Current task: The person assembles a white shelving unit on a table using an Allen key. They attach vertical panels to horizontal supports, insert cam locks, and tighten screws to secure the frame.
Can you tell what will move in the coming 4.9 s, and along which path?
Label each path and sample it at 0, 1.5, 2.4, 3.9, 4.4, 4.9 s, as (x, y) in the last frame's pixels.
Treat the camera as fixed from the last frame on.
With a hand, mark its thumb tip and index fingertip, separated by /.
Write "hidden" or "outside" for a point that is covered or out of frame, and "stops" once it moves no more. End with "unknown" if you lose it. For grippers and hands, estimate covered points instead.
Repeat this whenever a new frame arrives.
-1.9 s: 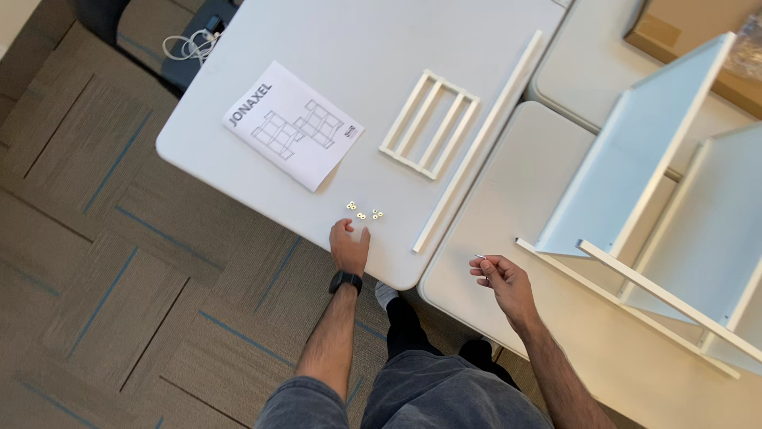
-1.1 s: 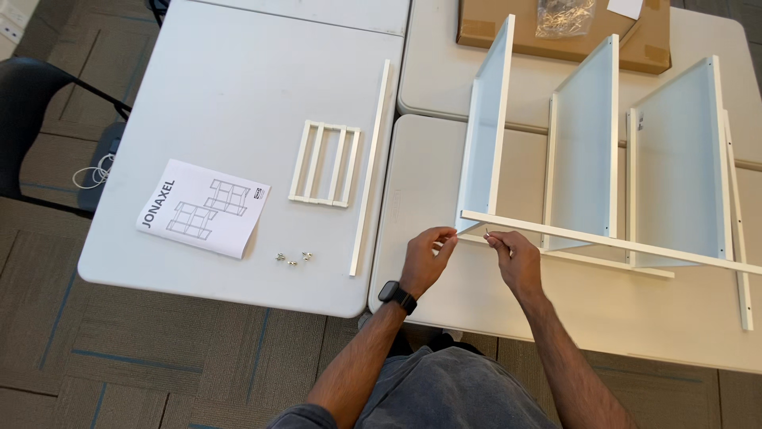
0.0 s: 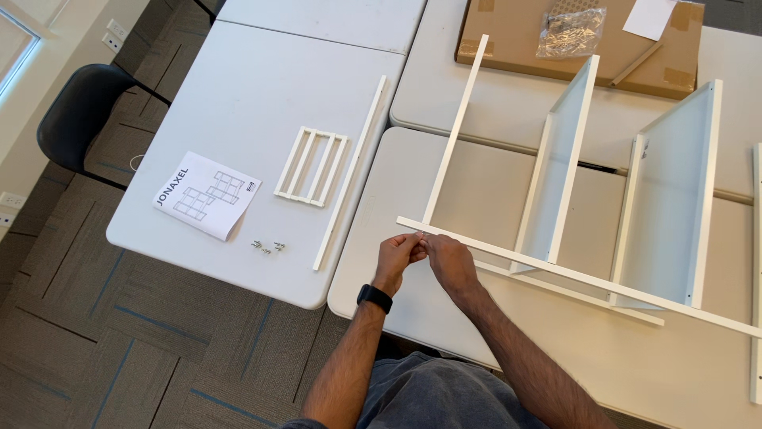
left hand: (421, 235)/(426, 239) (423, 235)/(423, 232) (433, 238)/(430, 233) (438, 238)/(438, 234) stops
right hand: (425, 243)/(424, 246) (428, 237)/(431, 234) (504, 246)/(525, 219) (525, 252)/(526, 236) stops

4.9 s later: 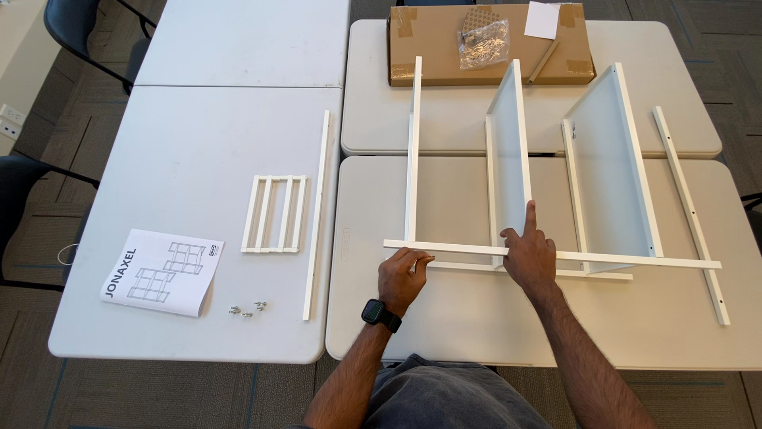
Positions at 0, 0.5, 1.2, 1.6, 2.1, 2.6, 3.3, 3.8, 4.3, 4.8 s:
small metal Allen key: (417, 262) (396, 245) (406, 258) (410, 255) (413, 257) (401, 257) (400, 253) (397, 250) (407, 249) (416, 252)
left hand: (432, 255)/(429, 257) (405, 244)/(405, 247) (408, 258)/(407, 261) (415, 256)/(414, 262) (417, 255)/(417, 262) (409, 252)/(407, 256) (408, 246)/(404, 251) (397, 246)/(392, 251) (413, 253)/(410, 254) (418, 252)/(437, 250)

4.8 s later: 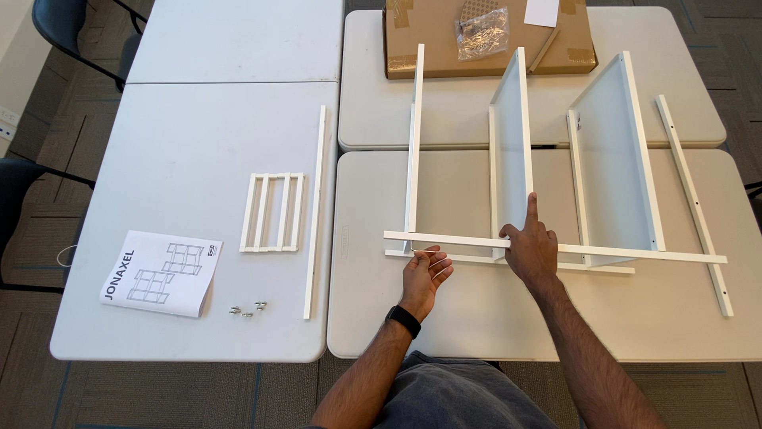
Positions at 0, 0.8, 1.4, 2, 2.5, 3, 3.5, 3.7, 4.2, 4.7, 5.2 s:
small metal Allen key: (416, 250) (415, 247) (421, 249) (421, 250) (397, 248) (397, 251) (406, 254) (416, 250) (410, 251) (408, 252) (403, 249)
left hand: (418, 250)/(437, 248) (412, 249)/(407, 246) (415, 248)/(411, 248) (420, 250)/(414, 247) (411, 247)/(410, 248) (402, 247)/(395, 247) (411, 248)/(419, 251) (413, 250)/(431, 250) (410, 251)/(428, 248) (419, 245)/(425, 260) (388, 242)/(409, 248)

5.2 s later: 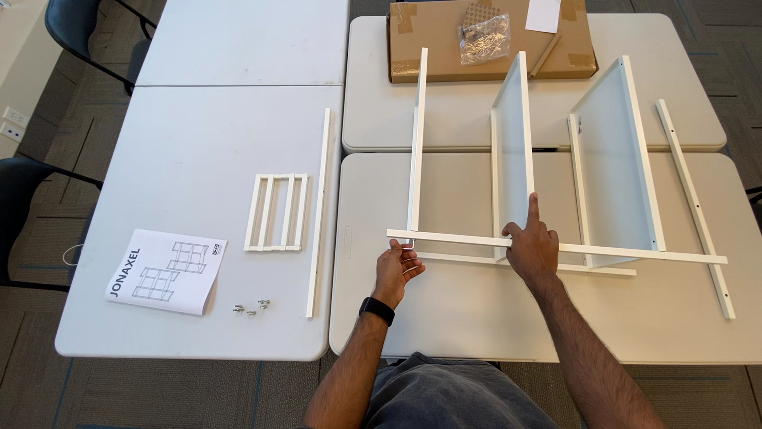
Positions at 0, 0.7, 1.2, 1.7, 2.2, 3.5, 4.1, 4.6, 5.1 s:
small metal Allen key: (405, 247) (421, 251) (411, 246) (407, 248) (424, 253) (412, 247) (421, 247) (406, 248) (416, 251)
left hand: (390, 240)/(411, 247) (425, 248)/(429, 250) (421, 242)/(417, 244) (393, 243)/(403, 245) (431, 245)/(417, 246) (405, 244)/(419, 250) (432, 242)/(422, 244) (395, 242)/(406, 248) (424, 243)/(422, 251)

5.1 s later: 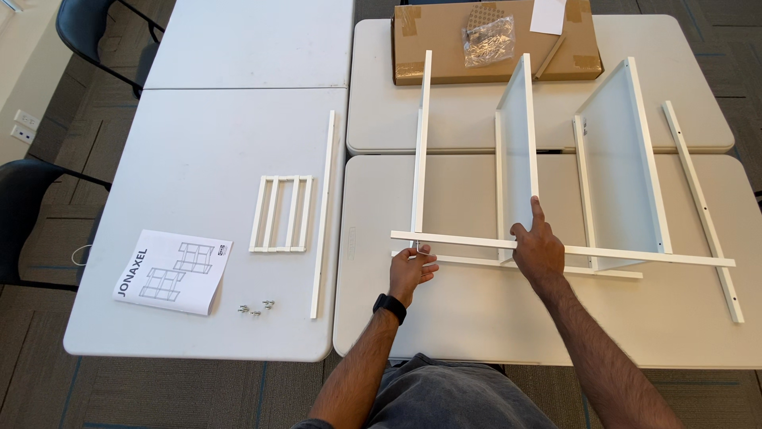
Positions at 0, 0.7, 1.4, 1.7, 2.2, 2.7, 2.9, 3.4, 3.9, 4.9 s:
small metal Allen key: (419, 253) (408, 248) (417, 249) (412, 252) (418, 251) (433, 257) (433, 259) (411, 257) (402, 264) (416, 261)
left hand: (427, 244)/(425, 252) (393, 241)/(414, 249) (426, 243)/(420, 249) (402, 246)/(410, 251) (420, 252)/(424, 251) (419, 243)/(424, 244) (421, 246)/(427, 246) (410, 260)/(419, 261) (397, 270)/(400, 281) (417, 266)/(418, 275)
right hand: (521, 242)/(518, 234) (521, 243)/(517, 234) (521, 242)/(517, 235) (520, 243)/(517, 234) (522, 243)/(518, 235) (522, 243)/(517, 234) (523, 243)/(519, 234) (524, 242)/(518, 236) (529, 248)/(517, 238) (535, 244)/(549, 227)

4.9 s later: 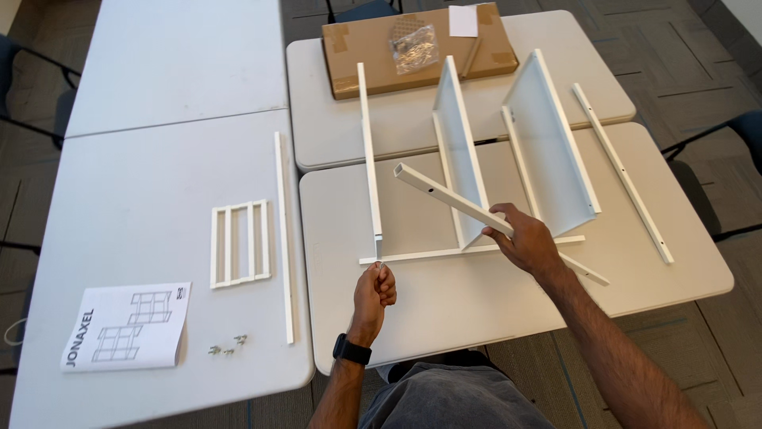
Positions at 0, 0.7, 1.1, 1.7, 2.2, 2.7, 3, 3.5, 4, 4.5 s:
long white square post with holes: (514, 234) outside outside outside outside outside (737, 146) (699, 139) (677, 137) (688, 126)
left hand: (381, 269)/(383, 277) (529, 232)/(517, 256) (616, 224)/(605, 246) (682, 180)/(678, 211) (667, 171)/(656, 187) (666, 170)/(642, 190) (651, 155)/(649, 166) (656, 161)/(667, 167) (676, 177)/(689, 183) (682, 182)/(693, 188)
right hand: (484, 228)/(493, 211) (738, 162)/(727, 160) outside (747, 198)/outside (743, 235)/(738, 225) (710, 265)/(691, 255) (672, 237)/(665, 235) (650, 218)/(647, 218) (634, 223)/(638, 230) (636, 220)/(645, 222)

